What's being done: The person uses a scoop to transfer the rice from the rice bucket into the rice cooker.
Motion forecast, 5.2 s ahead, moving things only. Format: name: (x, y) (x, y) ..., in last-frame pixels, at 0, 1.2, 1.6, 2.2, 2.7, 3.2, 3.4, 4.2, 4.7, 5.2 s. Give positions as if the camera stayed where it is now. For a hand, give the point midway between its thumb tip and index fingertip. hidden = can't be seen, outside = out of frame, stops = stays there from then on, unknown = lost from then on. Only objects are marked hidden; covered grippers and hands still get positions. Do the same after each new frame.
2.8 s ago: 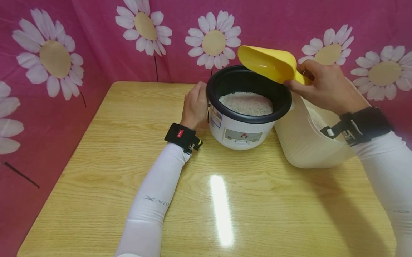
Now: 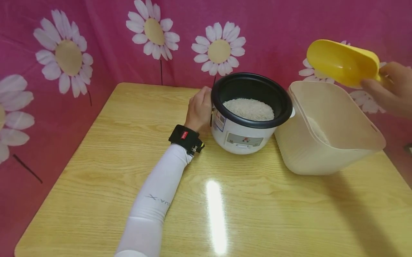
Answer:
yellow plastic rice scoop: (351, 65) (356, 106) (348, 110) (337, 116) (327, 113) (324, 111) (324, 112) (322, 116) (324, 124) (331, 133)
right hand: (366, 80) (370, 116) unknown

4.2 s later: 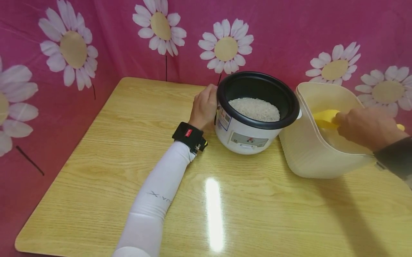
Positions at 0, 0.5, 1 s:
yellow plastic rice scoop: (329, 119) (331, 127) (338, 137)
right hand: (346, 133) (336, 138) (342, 147)

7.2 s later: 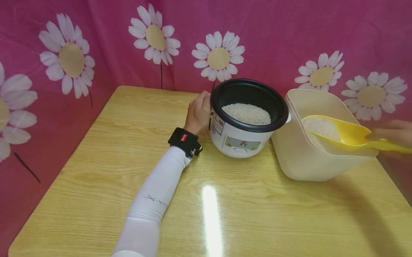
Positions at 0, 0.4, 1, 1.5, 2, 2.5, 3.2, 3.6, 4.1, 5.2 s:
yellow plastic rice scoop: (349, 135) (351, 133) (349, 126) (348, 121) (335, 112) (311, 102) (289, 94) (283, 93) (275, 96) (268, 91)

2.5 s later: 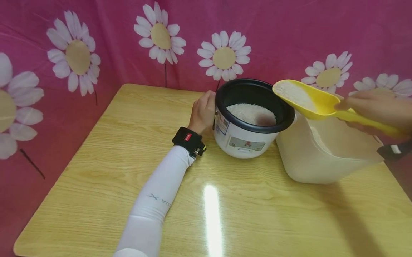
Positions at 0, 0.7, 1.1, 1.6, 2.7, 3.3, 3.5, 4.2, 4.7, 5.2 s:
yellow plastic rice scoop: (318, 104) (295, 95) (289, 94) (281, 96) (274, 92) (274, 91) (273, 91) (274, 86) (274, 83) (274, 81)
right hand: (332, 112) (307, 101) (300, 105) (292, 106) (289, 106) (289, 105) (289, 105) (288, 101) (289, 98) (289, 97)

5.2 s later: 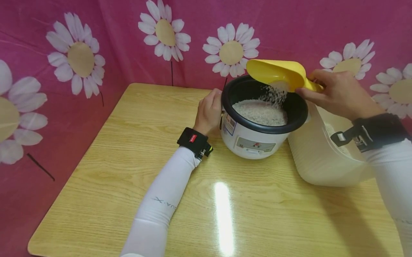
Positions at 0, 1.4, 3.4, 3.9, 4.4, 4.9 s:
yellow plastic rice scoop: (285, 76) (306, 56) (352, 127) (343, 134) (337, 130) (336, 131)
right hand: (302, 92) (323, 75) (358, 137) (347, 144) (340, 142) (337, 143)

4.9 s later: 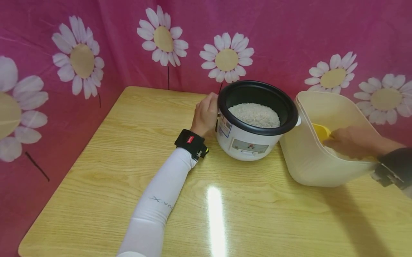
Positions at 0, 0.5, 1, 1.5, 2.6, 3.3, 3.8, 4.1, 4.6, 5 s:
yellow plastic rice scoop: (324, 133) (321, 134) (321, 133) (322, 132) (329, 127) (336, 122) (343, 116) stops

